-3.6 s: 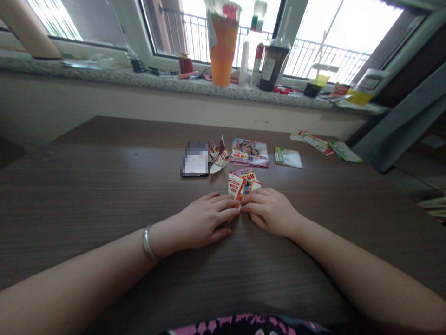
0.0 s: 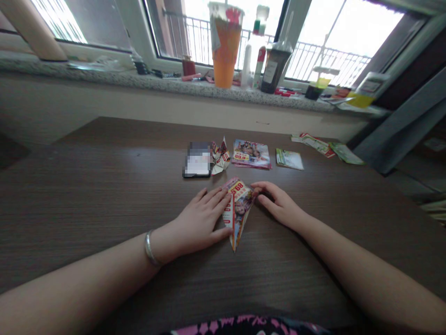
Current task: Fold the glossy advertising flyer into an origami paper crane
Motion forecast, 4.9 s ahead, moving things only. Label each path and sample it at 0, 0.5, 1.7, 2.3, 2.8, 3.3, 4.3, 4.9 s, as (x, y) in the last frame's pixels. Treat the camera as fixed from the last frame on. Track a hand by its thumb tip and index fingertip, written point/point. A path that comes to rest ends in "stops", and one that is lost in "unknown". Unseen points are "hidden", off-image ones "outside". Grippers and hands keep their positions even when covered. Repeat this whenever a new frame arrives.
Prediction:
glossy advertising flyer with folds: (237, 207) (239, 210) (242, 209) (246, 212) (243, 208) (246, 210) (244, 210) (246, 214)
left hand: (235, 231)/(235, 197) (230, 223)/(232, 192) (214, 211)/(228, 204) (214, 225)/(222, 212) (215, 222)/(210, 220) (218, 217)/(213, 218) (218, 215)/(217, 210) (220, 223)/(218, 210)
right hand: (258, 197)/(250, 187) (256, 208)/(248, 202) (263, 224)/(253, 206) (271, 224)/(268, 220) (271, 223)/(264, 225) (277, 220)/(273, 225) (273, 221)/(272, 212) (277, 228)/(270, 218)

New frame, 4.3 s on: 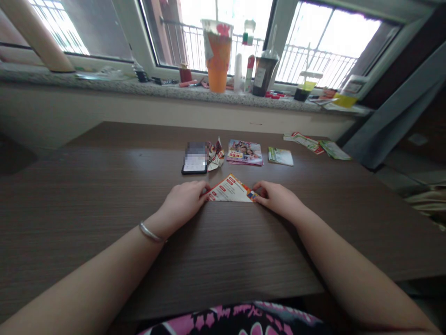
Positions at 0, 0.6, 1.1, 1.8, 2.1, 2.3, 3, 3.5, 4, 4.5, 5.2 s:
left hand: (210, 194)/(209, 192) (211, 199)/(210, 191) (212, 189)/(217, 189) (221, 215)/(225, 208) (221, 222)/(222, 208) (226, 224)/(227, 206) (226, 203)/(221, 210) (221, 200)/(214, 206) (217, 199)/(212, 204) (216, 198)/(212, 201) (218, 205)/(220, 202)
right hand: (254, 199)/(254, 193) (256, 203)/(251, 197) (256, 198)/(251, 198) (248, 205)/(246, 207) (246, 205)/(245, 208) (247, 203)/(246, 207) (244, 210)/(237, 210) (242, 205)/(237, 207) (239, 207)/(234, 206) (239, 205)/(233, 204) (241, 202)/(234, 200)

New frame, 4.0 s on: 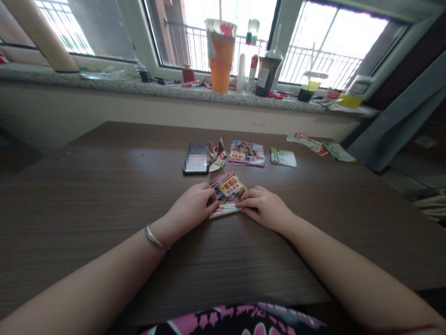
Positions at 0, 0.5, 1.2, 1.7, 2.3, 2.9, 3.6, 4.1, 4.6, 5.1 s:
left hand: (218, 201)/(213, 206) (217, 201)/(213, 203) (219, 208)/(222, 204) (219, 206)/(221, 202) (218, 207)/(226, 201) (222, 212)/(225, 198) (225, 214)/(230, 199) (226, 214)/(230, 198) (227, 217)/(234, 201) (230, 222)/(236, 205)
right hand: (242, 210)/(236, 209) (241, 209)/(235, 207) (243, 205)/(237, 202) (243, 204)/(239, 203) (242, 203)/(238, 201) (242, 202)/(238, 200) (244, 203)/(244, 204) (246, 204)/(241, 204) (246, 205)/(240, 206) (247, 202)/(246, 204)

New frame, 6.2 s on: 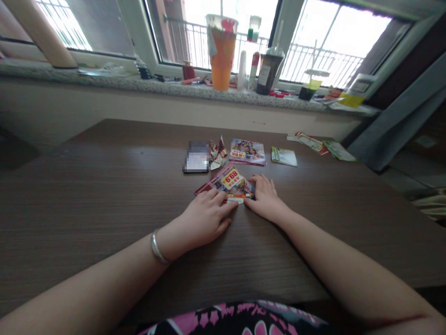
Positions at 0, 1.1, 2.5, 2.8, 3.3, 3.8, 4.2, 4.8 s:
glossy advertising flyer with folds: (229, 184) (229, 185) (229, 188) (228, 188) (228, 189) (237, 197) (231, 202) (233, 195)
left hand: (231, 219)/(239, 203) (230, 219)/(237, 205) (216, 215)/(227, 209) (210, 215)/(223, 216) (218, 210)/(222, 204) (222, 214)/(227, 207) (223, 212)/(227, 199) (226, 223)/(228, 200)
right hand: (245, 199)/(249, 181) (264, 193)/(261, 176) (246, 203)/(242, 205) (247, 202)/(243, 205) (247, 204)/(244, 205) (252, 195)/(243, 191) (247, 201)/(240, 198) (245, 213)/(236, 201)

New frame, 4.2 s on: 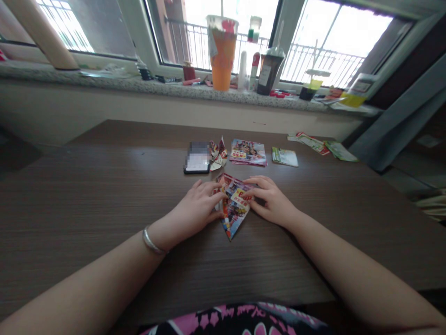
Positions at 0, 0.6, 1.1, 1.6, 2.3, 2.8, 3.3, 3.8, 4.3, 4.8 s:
glossy advertising flyer with folds: (232, 203) (234, 196) (238, 192) (246, 191) (249, 192) (252, 192) (255, 193) (252, 189) stops
left hand: (224, 212)/(228, 199) (228, 224)/(230, 200) (227, 214)/(235, 199) (225, 220)/(236, 198) (231, 233)/(239, 201) (231, 234)/(243, 203) unknown
right hand: (249, 201)/(242, 199) (247, 213)/(237, 202) (244, 214)/(239, 212) (250, 202)/(252, 207) (255, 193)/(257, 195) (259, 190)/(260, 192) (262, 191)/(264, 192) (246, 200)/(246, 201) (245, 201)/(250, 203) (245, 200)/(250, 203)

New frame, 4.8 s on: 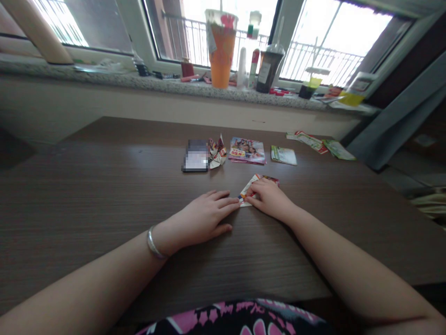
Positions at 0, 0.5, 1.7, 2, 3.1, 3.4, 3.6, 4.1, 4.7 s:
glossy advertising flyer with folds: (252, 187) (251, 187) (251, 189) (252, 189) (243, 184) stops
left hand: (231, 228)/(243, 206) (233, 227)/(243, 207) (227, 221)/(234, 212) (227, 219)/(234, 215) (232, 226)/(240, 209) (231, 226)/(242, 210) (232, 226)/(242, 209) (232, 226)/(241, 210) (232, 227)/(240, 212)
right hand: (245, 198)/(249, 200) (245, 198)/(250, 200) (245, 199)/(250, 200) (246, 200)/(251, 200) (243, 201)/(242, 202) (242, 201)/(243, 199) (242, 204)/(244, 193) (243, 202)/(248, 188) (250, 190)/(257, 179)

